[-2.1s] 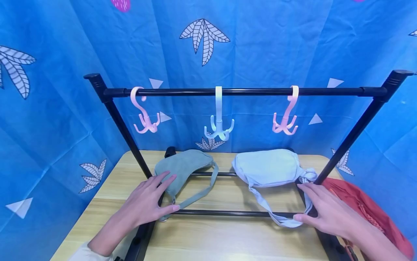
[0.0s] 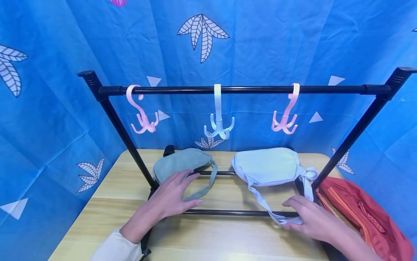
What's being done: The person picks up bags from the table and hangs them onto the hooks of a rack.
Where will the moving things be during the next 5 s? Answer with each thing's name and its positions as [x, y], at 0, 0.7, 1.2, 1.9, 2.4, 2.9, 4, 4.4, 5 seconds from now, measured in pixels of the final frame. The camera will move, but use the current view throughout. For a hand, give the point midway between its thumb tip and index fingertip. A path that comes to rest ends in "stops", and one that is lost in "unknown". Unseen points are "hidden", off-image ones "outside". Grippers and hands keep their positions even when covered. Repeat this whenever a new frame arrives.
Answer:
left hand: [198, 188] [209, 189] [221, 192] [238, 197] [247, 200] [256, 205] [269, 219] [269, 219] [266, 212]

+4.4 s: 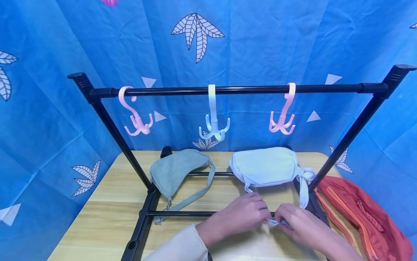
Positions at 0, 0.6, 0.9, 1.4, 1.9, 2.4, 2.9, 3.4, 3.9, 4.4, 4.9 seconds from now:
light blue belt bag: [264, 166] [263, 166] [260, 167] [258, 167] [258, 167] [258, 167] [258, 167] [263, 166] [266, 167] [267, 170] [267, 189]
left hand: [267, 220] [264, 213] [264, 213] [266, 210] [261, 199] [260, 190] [258, 181] [258, 171] [258, 159] [256, 147] [256, 141]
right hand: [276, 224] [275, 218] [279, 221] [283, 215] [287, 203] [290, 198] [286, 186] [289, 174] [292, 162] [291, 150] [294, 146]

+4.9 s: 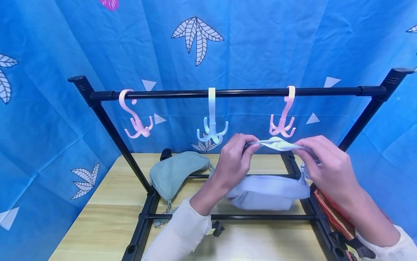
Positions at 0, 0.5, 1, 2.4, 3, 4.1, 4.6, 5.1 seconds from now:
light blue belt bag: [267, 192] [269, 188] [271, 188] [268, 181] [267, 186] [266, 192] [268, 195] [268, 195]
left hand: [256, 144] [258, 137] [259, 129] [256, 116] [256, 123] [259, 136] [259, 141] [256, 145]
right hand: [294, 149] [298, 142] [301, 131] [301, 119] [300, 126] [295, 135] [295, 140] [295, 149]

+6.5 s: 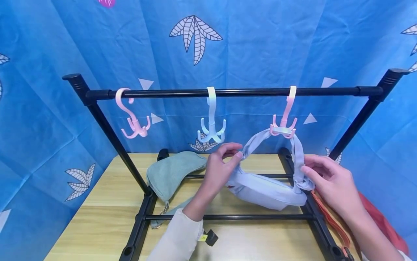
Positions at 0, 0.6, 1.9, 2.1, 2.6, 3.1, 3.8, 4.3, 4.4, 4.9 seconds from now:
left hand: [240, 150] [240, 156] [260, 175] [262, 176] [264, 177] [268, 184] [275, 192] [279, 197] [280, 198] [284, 201]
right hand: [301, 162] [309, 171] [325, 190] [327, 193] [328, 199] [328, 204] [329, 210] [329, 218] [329, 219] [329, 223]

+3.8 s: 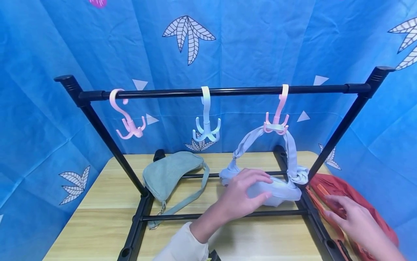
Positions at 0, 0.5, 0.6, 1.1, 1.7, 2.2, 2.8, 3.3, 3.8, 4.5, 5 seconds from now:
left hand: [270, 189] [274, 194] [275, 195] [279, 197] [283, 200] [289, 205] [296, 209] [299, 210] [299, 212] [306, 217] [312, 223]
right hand: [323, 205] [323, 213] [323, 214] [324, 218] [326, 222] [328, 222] [331, 221] [332, 223] [327, 221] [328, 224] [327, 225]

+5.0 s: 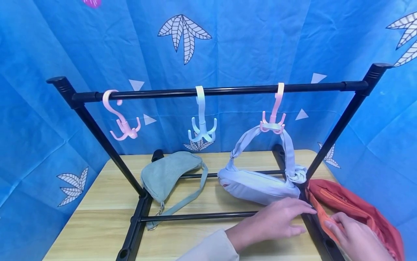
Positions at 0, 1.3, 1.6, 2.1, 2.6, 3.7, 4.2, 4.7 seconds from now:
red-orange belt bag: [356, 215] [354, 219] [353, 219] [348, 219] [340, 219] [328, 221] [321, 230] [291, 244]
left hand: [310, 223] [324, 232] [324, 234] [321, 236] [316, 234] [302, 240] [298, 238] [277, 225]
right hand: [326, 224] [317, 231] [319, 233] stops

